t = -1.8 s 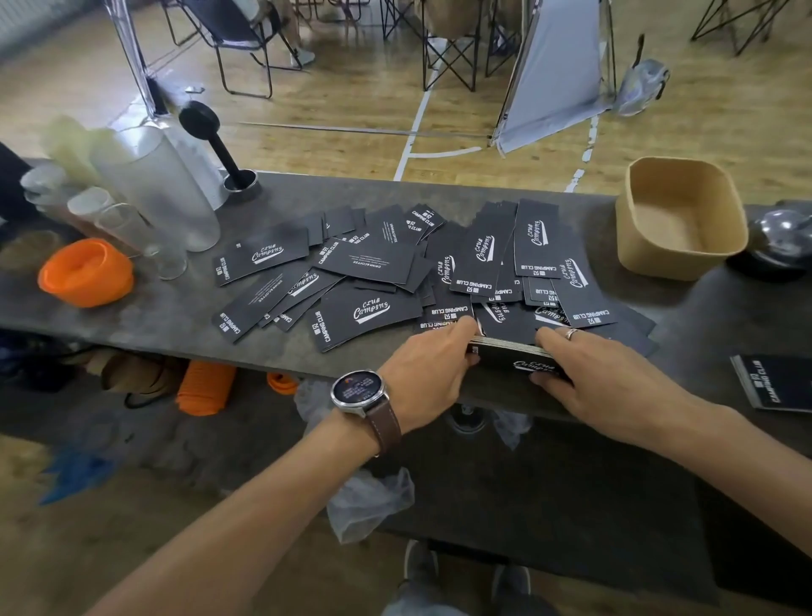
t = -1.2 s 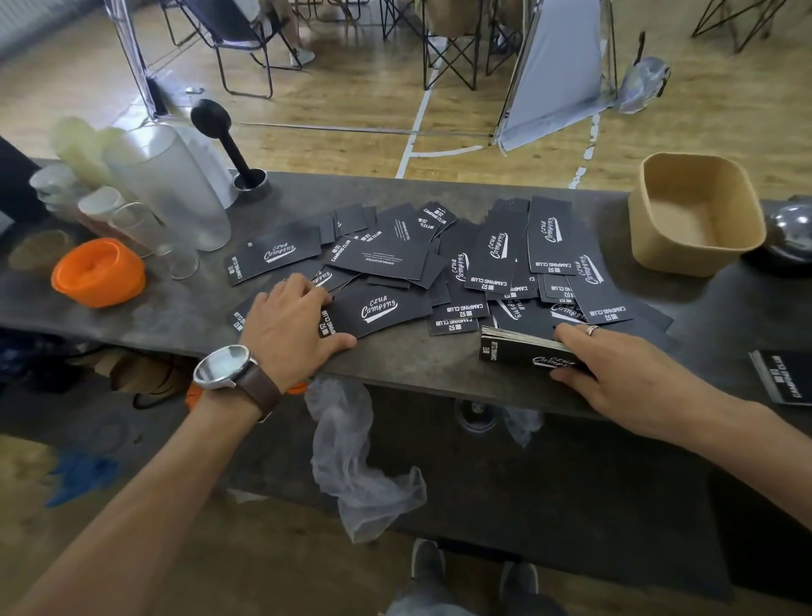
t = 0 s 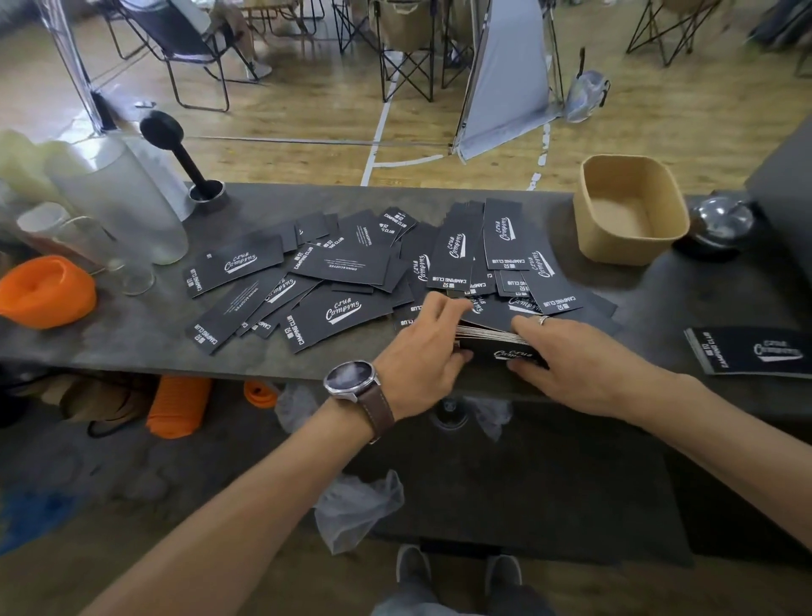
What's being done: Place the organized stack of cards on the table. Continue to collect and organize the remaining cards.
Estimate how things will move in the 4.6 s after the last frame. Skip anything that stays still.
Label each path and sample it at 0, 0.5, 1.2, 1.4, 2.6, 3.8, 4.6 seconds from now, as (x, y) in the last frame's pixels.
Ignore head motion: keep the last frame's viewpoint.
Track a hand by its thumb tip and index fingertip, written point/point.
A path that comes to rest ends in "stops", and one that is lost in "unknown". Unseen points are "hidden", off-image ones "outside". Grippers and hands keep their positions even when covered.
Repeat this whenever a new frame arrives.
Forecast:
stack of black cards: (501, 347) (547, 351) outside outside outside (784, 313) (784, 313)
left hand: (469, 349)/(470, 303) (492, 346)/(494, 332) (676, 368)/(697, 315) (748, 356)/(735, 319) (734, 367)/(711, 332) (495, 288)/(474, 271) (502, 265)/(493, 268)
right hand: (504, 361)/(523, 349) (525, 372)/(534, 348) (792, 407)/outside outside (801, 378)/(790, 340) (519, 282)/(575, 273) (575, 271)/(610, 233)

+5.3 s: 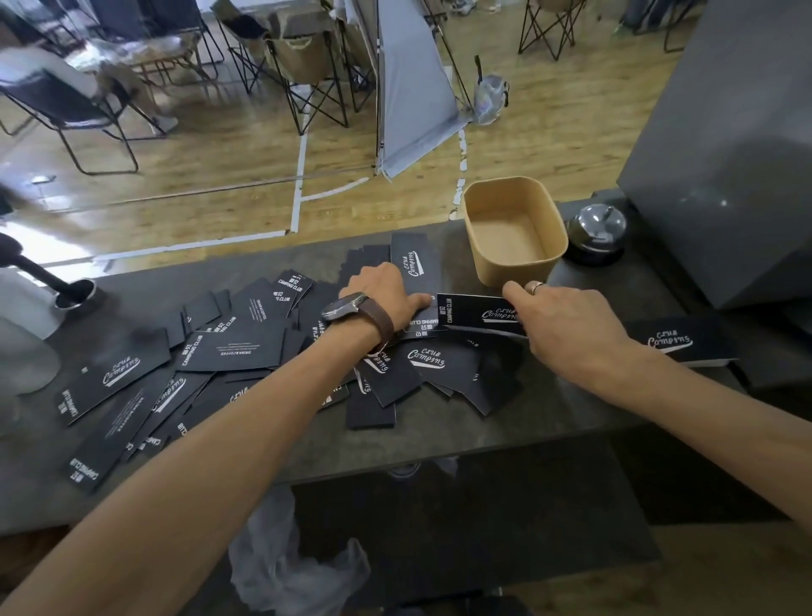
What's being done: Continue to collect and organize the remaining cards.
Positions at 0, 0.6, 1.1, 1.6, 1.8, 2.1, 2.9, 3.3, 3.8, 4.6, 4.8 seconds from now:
stack of black cards: (485, 314) (502, 308) (528, 304) (525, 288) (518, 293) (517, 291) (529, 286) (513, 298) (510, 296) (502, 297) (512, 294)
black card with white logo: (414, 264) (418, 299) (449, 310) hidden hidden hidden hidden hidden hidden hidden hidden
black card with white logo: hidden (423, 276) (423, 276) (423, 276) (424, 286) (421, 270) (476, 299) hidden hidden hidden hidden
black card with white logo: hidden hidden hidden hidden hidden hidden hidden (361, 296) (361, 296) (379, 279) (444, 308)
left hand: (433, 293)/(392, 296) (363, 308)/(367, 308) (387, 306)/(391, 307) (440, 285)/(417, 285) (435, 317)/(380, 299) (407, 300)/(388, 297) (430, 286)/(440, 279) (475, 293)/(456, 281) (483, 295)/(470, 292) (361, 294)/(352, 288) (421, 309)/(419, 302)
right hand: (526, 319)/(515, 300) (530, 308)/(537, 296) (554, 298)/(542, 303) (549, 293)/(554, 291) (541, 298)/(550, 294) (540, 296)/(548, 293) (526, 293)/(545, 307) (538, 309)/(552, 306) (523, 298)/(541, 297) (524, 302)/(542, 299) (523, 306)/(540, 302)

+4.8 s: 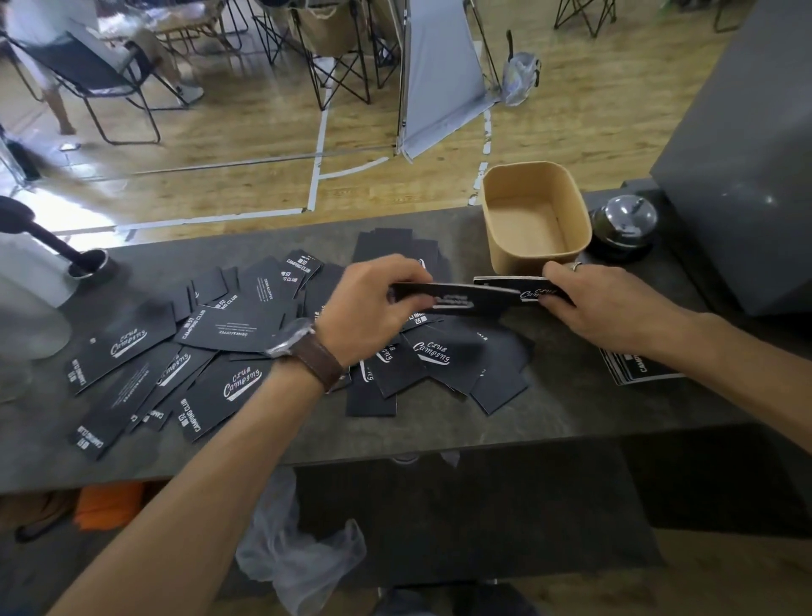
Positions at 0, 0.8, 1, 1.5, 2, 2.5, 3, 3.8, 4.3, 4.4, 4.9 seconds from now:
stack of black cards: (527, 287) (520, 290) (514, 287) (512, 290) (511, 288) (519, 287) (510, 289) stops
black card with white logo: hidden (373, 288) (373, 288) (373, 288) (382, 278) (467, 304) hidden hidden hidden hidden hidden
black card with white logo: hidden hidden hidden hidden hidden (386, 261) (386, 261) (371, 269) (383, 249) (392, 256) hidden
left hand: (429, 298)/(428, 290) (470, 283)/(457, 283) (471, 285)/(457, 283) (368, 318)/(318, 319) (382, 316)/(346, 309) (425, 298)/(418, 299) (472, 284)/(456, 287) (399, 300)/(361, 290) (370, 271)/(364, 270) (361, 271)/(366, 269) (463, 291)/(462, 272)
right hand: (538, 300)/(556, 297) (541, 298)/(556, 300) (537, 296)/(562, 289) (542, 295)/(560, 289) (542, 295)/(558, 293) (542, 305)/(547, 292) (528, 301)/(540, 291) (524, 300)/(529, 287) (525, 300)/(531, 288) (525, 301)/(533, 289) (521, 303)/(534, 296)

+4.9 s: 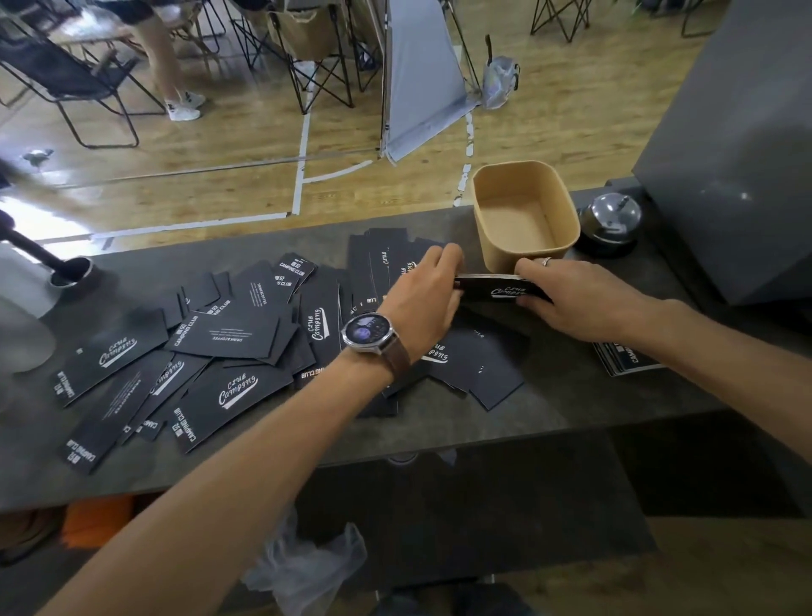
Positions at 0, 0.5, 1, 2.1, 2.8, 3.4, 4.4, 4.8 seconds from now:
black card with white logo: (410, 259) (410, 259) (402, 270) (502, 293) hidden hidden hidden hidden
black card with white logo: hidden hidden (430, 256) (430, 256) (421, 268) (455, 306) hidden hidden
left hand: (459, 289)/(457, 270) (449, 280)/(433, 296) (414, 305)/(369, 315) (457, 281)/(439, 276) (428, 300)/(375, 278) (412, 302)/(400, 298) (469, 289)/(448, 288) (465, 287)/(447, 287)

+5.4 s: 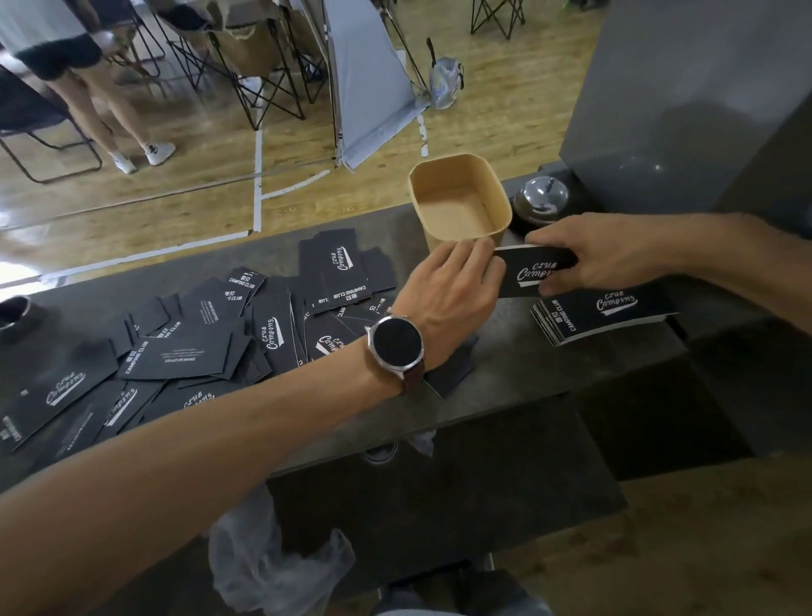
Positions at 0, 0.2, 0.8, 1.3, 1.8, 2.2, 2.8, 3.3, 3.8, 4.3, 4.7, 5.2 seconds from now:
stack of black cards: (533, 271) (573, 263) (629, 303) (626, 302) (625, 301) (620, 304) (607, 303) stops
stack of black cards: hidden hidden hidden hidden hidden hidden hidden (367, 365) (399, 302) (402, 297) (404, 291) (417, 296)
black card with white logo: (355, 326) (355, 326) (355, 326) (355, 326) (355, 326) (355, 326) (355, 326) (355, 326) (355, 326) (385, 347) (394, 321) hidden
left hand: (478, 269)/(480, 269) (514, 278)/(512, 274) (585, 316)/(583, 289) (583, 324)/(569, 295) (579, 329)/(568, 294) (584, 340)/(564, 294) (368, 388)/(336, 357) (361, 381)/(355, 383) (338, 349)/(333, 327) (356, 366)/(351, 317) (361, 307)/(358, 296) (358, 328)/(349, 304)
right hand: (535, 293)/(520, 277) (575, 293)/(568, 235) (650, 323)/(635, 296) (638, 321)/(628, 291) (630, 325)/(627, 291) (631, 335)/(626, 297) (403, 347)/(406, 343) (360, 350)/(359, 346) (437, 312)/(435, 308) (435, 306)/(433, 305) (408, 319)/(422, 318) (453, 310)/(454, 298)

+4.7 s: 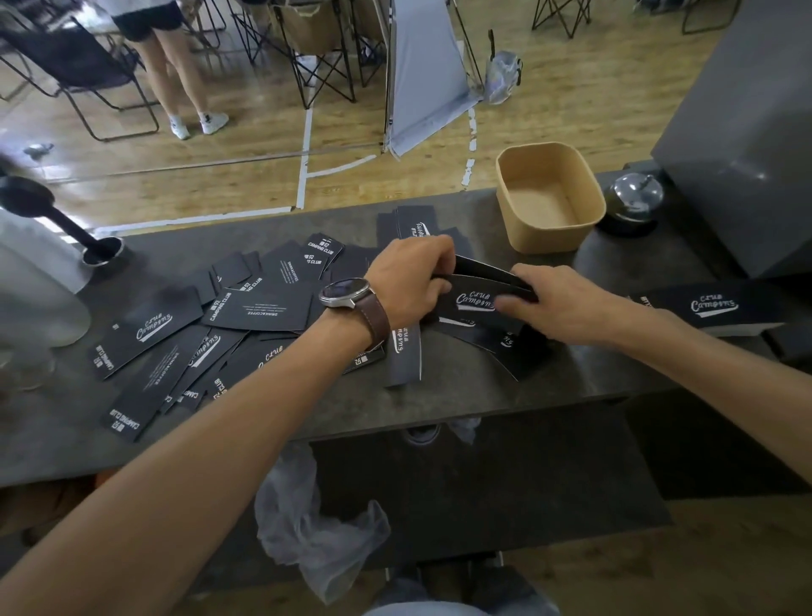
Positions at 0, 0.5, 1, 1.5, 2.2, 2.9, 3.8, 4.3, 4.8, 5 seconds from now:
stack of black cards: (492, 272) (499, 279) (505, 274) (497, 265) (503, 276) (529, 271) (517, 251) stops
black card with white logo: (464, 329) (464, 329) (462, 319) (489, 282) hidden hidden hidden hidden hidden hidden
black card with white logo: hidden hidden (516, 330) (516, 330) (516, 330) (507, 326) (532, 263) hidden hidden hidden
black card with white logo: hidden hidden hidden hidden hidden hidden (501, 305) (496, 328) (493, 317) (502, 288)
left hand: (446, 283)/(445, 272) (439, 304)/(432, 279) (436, 323)/(430, 280) (447, 266)/(446, 260) (468, 265)/(462, 263) (466, 323)/(481, 286) (480, 263)/(467, 248) (460, 332)/(456, 288) (450, 303)/(448, 286) (452, 271)/(454, 267)
right hand: (493, 300)/(506, 301) (536, 297)/(538, 286) (542, 298)/(539, 281) (527, 267)/(545, 296) (520, 284)/(525, 277) (547, 285)/(555, 274) (544, 287)/(550, 275) (552, 276)/(554, 265) (549, 276)/(550, 268) (530, 258)/(549, 273)

